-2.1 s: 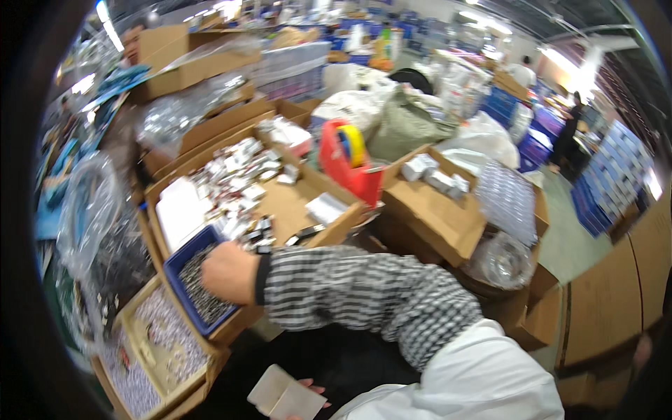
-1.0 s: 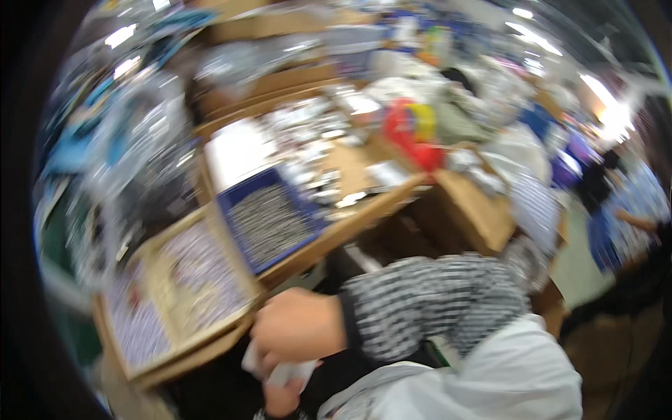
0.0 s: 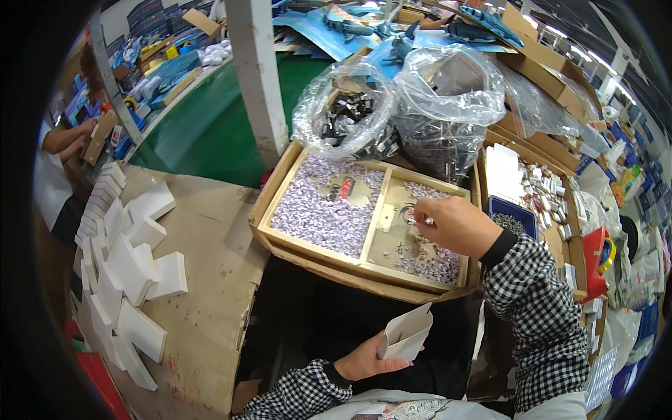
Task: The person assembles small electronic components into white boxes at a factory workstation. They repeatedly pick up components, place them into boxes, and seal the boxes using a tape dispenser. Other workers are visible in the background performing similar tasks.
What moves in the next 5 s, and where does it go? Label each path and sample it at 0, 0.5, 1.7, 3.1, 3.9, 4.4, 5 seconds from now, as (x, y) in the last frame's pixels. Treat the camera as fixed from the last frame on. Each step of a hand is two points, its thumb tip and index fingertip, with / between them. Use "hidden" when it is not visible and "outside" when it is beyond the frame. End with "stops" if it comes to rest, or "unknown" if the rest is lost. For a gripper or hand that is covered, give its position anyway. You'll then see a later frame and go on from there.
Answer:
small white cardboard box: (406, 336) (399, 333) (441, 336) (442, 335) (432, 351) (426, 363) (438, 377)
left hand: (408, 364)/(414, 325) (399, 359)/(403, 323) (438, 355)/(442, 333) (433, 349)/(435, 333) (432, 337)/(434, 333) (447, 346)/(446, 342) (442, 372)/(445, 349)
right hand: (420, 224)/(421, 221) (357, 204)/(358, 199) (467, 321)/(470, 298) (457, 349)/(464, 332) (455, 345)/(450, 338) (461, 345)/(455, 343) (456, 362)/(455, 355)

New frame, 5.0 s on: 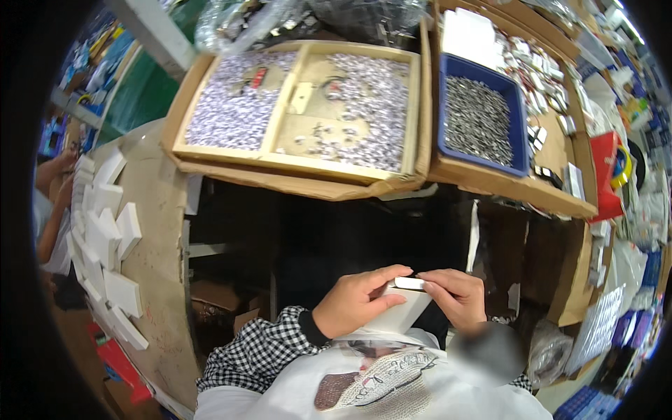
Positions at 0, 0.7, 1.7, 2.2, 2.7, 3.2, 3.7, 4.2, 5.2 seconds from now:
small white cardboard box: (400, 307) (408, 320) (411, 321) (407, 314) (410, 313) (411, 308) (410, 307) (409, 307) (404, 307)
left hand: (403, 301)/(408, 269) (403, 302)/(420, 292) (409, 322)/(430, 293) (401, 310)/(412, 293) (402, 310)/(419, 291) (395, 306)/(413, 288) (416, 284)/(424, 272) (402, 298)/(416, 276) (390, 299)/(405, 284)
right hand: (425, 288)/(424, 278) (433, 309)/(433, 298) (433, 309)/(432, 298) (434, 302)/(428, 290) (441, 300)/(436, 289) (447, 301)/(439, 291) (439, 283)/(432, 269) (436, 289)/(430, 280) (433, 302)/(429, 285)

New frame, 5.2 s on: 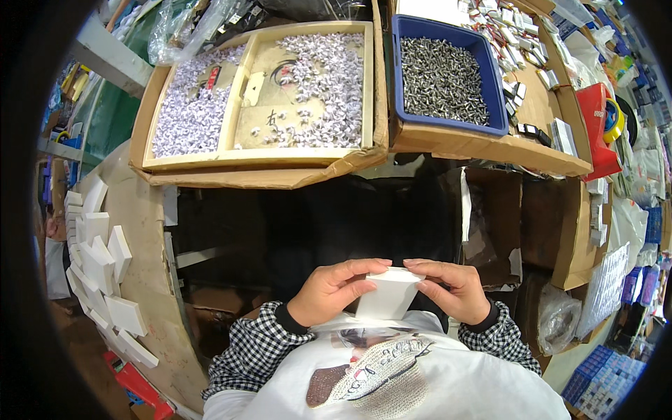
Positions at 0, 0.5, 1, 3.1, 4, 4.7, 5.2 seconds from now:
small white cardboard box: (387, 294) (399, 261) hidden (392, 296) (387, 291) (386, 289) (382, 283)
strip of clear tape: hidden hidden hidden hidden (617, 148) (606, 168) (469, 266)
left hand: (371, 288)/(384, 270) (394, 272)/(405, 255) (398, 270)/(410, 248) (383, 281)/(390, 271) (377, 273)/(386, 260) (376, 273)/(383, 261) (377, 277)/(377, 257)
right hand: (418, 285)/(411, 268) (432, 267)/(421, 250) (435, 250)/(423, 241) (566, 214)/(564, 210) (624, 158)/(616, 151) (610, 178)/(604, 175) (485, 246)/(481, 244)

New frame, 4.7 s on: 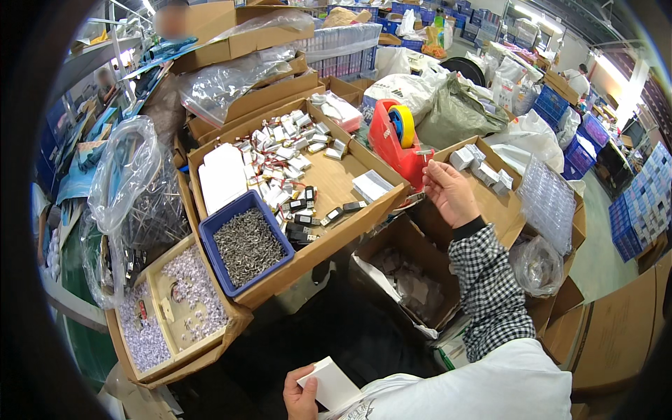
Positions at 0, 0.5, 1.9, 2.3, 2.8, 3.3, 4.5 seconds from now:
small white cardboard box: (330, 384) (326, 382) hidden hidden hidden (317, 383) (188, 362)
strip of clear tape: (425, 160) (361, 336) hidden hidden hidden hidden hidden
left hand: (312, 379)/(314, 368) (320, 381)/(309, 369) (321, 356)/(322, 354) (325, 366)/(323, 360) (326, 367)/(326, 362) (295, 373)/(291, 360) (296, 361)/(304, 352)
right hand: (434, 163)/(429, 165) (359, 316)/(358, 315) (341, 372)/(326, 361) (341, 377)/(329, 368) (344, 376)/(337, 367) (342, 385)/(337, 379) (185, 355)/(186, 336)

